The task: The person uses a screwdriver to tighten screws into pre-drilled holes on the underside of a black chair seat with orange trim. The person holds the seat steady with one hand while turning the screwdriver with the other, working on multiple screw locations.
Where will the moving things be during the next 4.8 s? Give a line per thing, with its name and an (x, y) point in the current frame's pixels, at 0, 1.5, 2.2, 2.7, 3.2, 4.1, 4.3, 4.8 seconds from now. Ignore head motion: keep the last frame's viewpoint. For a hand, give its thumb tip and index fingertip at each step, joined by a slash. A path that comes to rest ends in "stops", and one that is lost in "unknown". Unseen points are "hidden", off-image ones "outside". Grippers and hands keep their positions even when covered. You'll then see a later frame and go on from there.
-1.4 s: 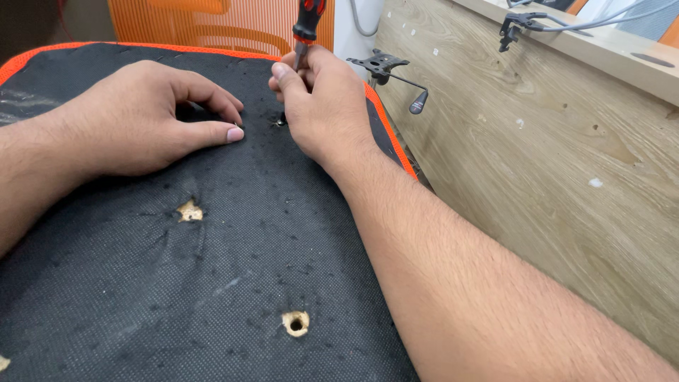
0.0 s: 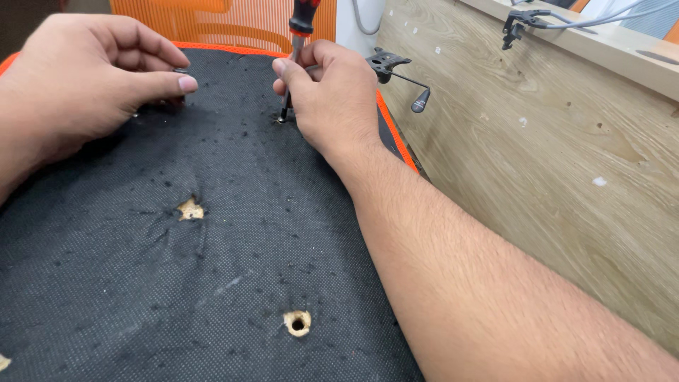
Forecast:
red and black screwdriver: (300, 33) (306, 39) (367, 57) (361, 76) (342, 79) (348, 61) (333, 54) (329, 77)
small black screw: (181, 71) (213, 95) (213, 99) (217, 95) (173, 49) (189, 84) (192, 88) (191, 95)
left hand: (186, 83)/(179, 70) (218, 109)/(208, 95) (229, 115)/(212, 108) (221, 106)/(207, 93) (184, 60)/(167, 40) (216, 96)/(210, 80) (221, 102)/(214, 90) (219, 102)/(220, 90)
right hand: (283, 63)/(290, 72) (283, 71)/(298, 81) (332, 68)/(330, 73) (321, 77)/(332, 71) (300, 78)/(314, 65) (301, 39)/(309, 69) (277, 62)/(297, 57) (275, 75)/(283, 60)

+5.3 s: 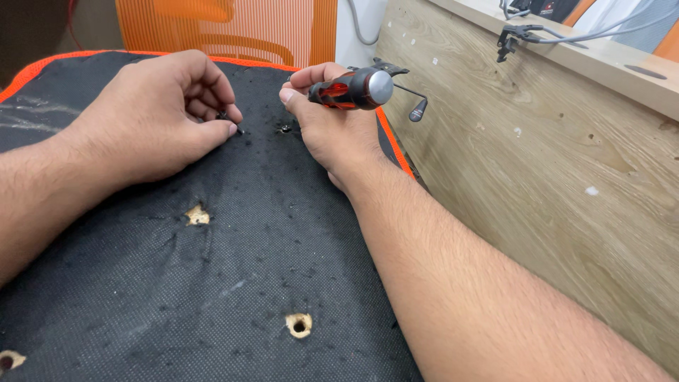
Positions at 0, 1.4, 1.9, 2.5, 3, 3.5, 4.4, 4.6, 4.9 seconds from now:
red and black screwdriver: (331, 93) (344, 67) (342, 64) (345, 64) (336, 61) (316, 52) (295, 50) (300, 43) (301, 48)
small black screw: (230, 123) (245, 119) (240, 115) (243, 115) (244, 115) (244, 116) (251, 114) (253, 114) (256, 116)
left hand: (226, 125)/(224, 108) (255, 136)/(242, 112) (250, 126)/(239, 102) (255, 126)/(239, 108) (251, 129)/(240, 110) (253, 129)/(245, 114) (259, 123)/(275, 119) (259, 121)/(275, 116) (263, 125)/(274, 116)
right hand: (282, 96)/(290, 86) (312, 73)/(326, 68) (308, 70)/(324, 68) (314, 68)/(326, 67) (305, 68)/(319, 71) (291, 69)/(293, 93) (280, 87)/(286, 94) (283, 85)/(289, 86) (282, 90)/(294, 95)

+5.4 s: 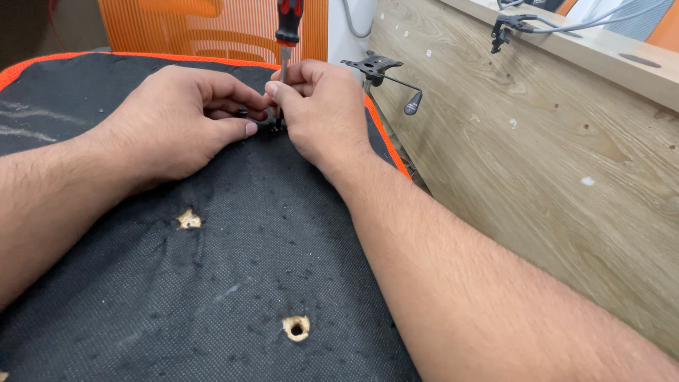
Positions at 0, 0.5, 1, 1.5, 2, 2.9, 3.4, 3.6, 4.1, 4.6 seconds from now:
red and black screwdriver: (286, 38) (290, 41) (281, 39) (294, 37) (286, 39) (363, 39) (343, 54) (343, 55) (312, 42) (306, 48)
small black screw: (241, 114) (235, 110) (235, 109) (241, 109) (230, 105) (184, 95) (157, 88) (154, 88) (171, 86) hidden
left hand: (253, 124)/(263, 105) (247, 121)/(251, 94) (242, 122)/(233, 60) (246, 121)/(241, 72) (238, 113)/(235, 78) (187, 86)/(192, 72) (175, 95)/(183, 88) (173, 99)/(187, 94) (186, 104)/(208, 97) (128, 120)/(132, 126)
right hand: (270, 82)/(273, 85) (268, 92)/(286, 97) (267, 91)/(277, 96) (270, 87)/(273, 86) (264, 94)/(283, 98) (321, 77)/(320, 83) (309, 92)/(308, 97) (309, 85)/(308, 94) (285, 73)/(292, 83) (281, 79)/(286, 88)

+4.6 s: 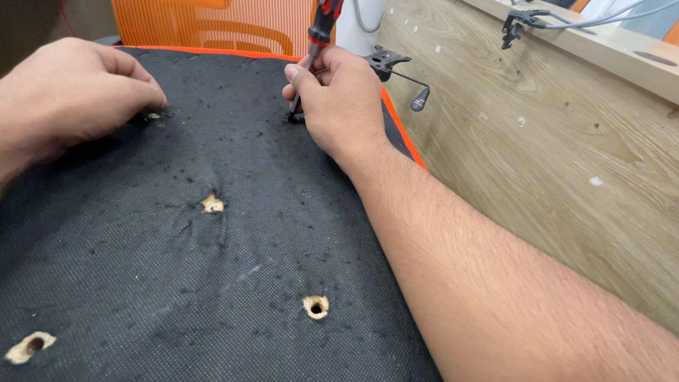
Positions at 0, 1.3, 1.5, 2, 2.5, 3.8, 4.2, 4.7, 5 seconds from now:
red and black screwdriver: (318, 37) (166, 12) (162, 13) (160, 13) (142, 9) (157, 17) (159, 13) (146, 9) (165, 18)
left hand: (141, 104)/(145, 111) (144, 110)/(150, 110) (159, 109)/(157, 112) (163, 96)/(160, 96) (160, 99)/(158, 99) (153, 97)/(149, 97) (159, 90)/(142, 97) (151, 103)/(140, 100) (153, 108)/(145, 117)
right hand: (292, 67)/(298, 77) (151, 48)/(159, 58) (145, 53)/(156, 58) (159, 64)/(175, 46) (156, 68)/(168, 62) (149, 65)/(165, 43) (147, 57)/(156, 66) (146, 63)/(150, 63) (155, 64)/(159, 46)

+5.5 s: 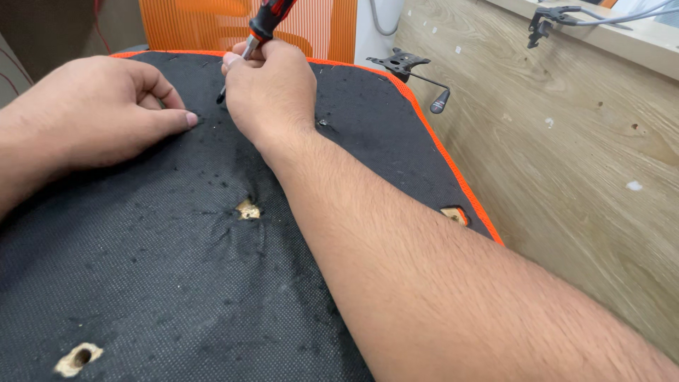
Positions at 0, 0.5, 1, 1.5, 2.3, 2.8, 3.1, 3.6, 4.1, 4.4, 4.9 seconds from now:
red and black screwdriver: (259, 30) (252, 34) (244, 34) (242, 33) (242, 33) (235, 31) (240, 32) stops
left hand: (198, 118)/(167, 121) (192, 121)/(161, 125) (177, 123)/(158, 125) (177, 120)/(169, 118) (188, 120)/(167, 122) (186, 122)/(161, 125) (187, 121)/(177, 122) (197, 120)/(165, 122) stops
right hand: (233, 58)/(234, 60) (222, 67)/(224, 70) (216, 69)/(220, 79) stops

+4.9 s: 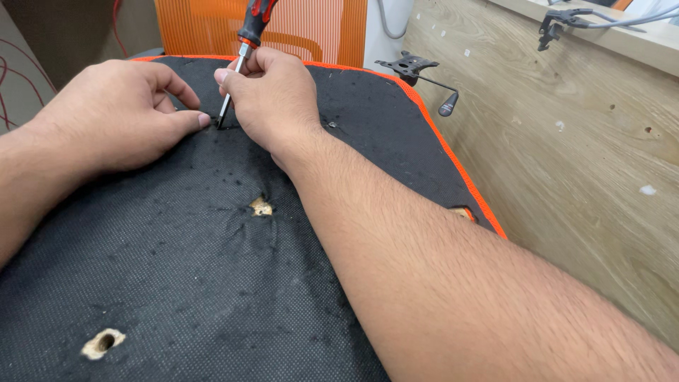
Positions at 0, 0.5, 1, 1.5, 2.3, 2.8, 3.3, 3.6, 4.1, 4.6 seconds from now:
red and black screwdriver: (249, 37) (250, 38) (247, 37) (245, 39) (245, 41) (249, 35) (229, 22) (185, 27) stops
left hand: (205, 122)/(186, 116) (201, 121)/(178, 112) (204, 120)/(179, 122) (204, 120)/(190, 120) (196, 122)/(175, 129) (205, 121)/(170, 129) (189, 123)/(169, 126) (182, 110)/(170, 112) (186, 109)/(167, 122) (182, 118)/(164, 127)
right hand: (222, 73)/(228, 84) (221, 72)/(228, 84) (219, 74)/(227, 88) (217, 74)/(227, 89) (215, 74)/(225, 87) (222, 68)/(230, 82) (210, 43)/(214, 36) (176, 53)/(181, 44) (173, 56)/(187, 54) (179, 54)/(183, 42)

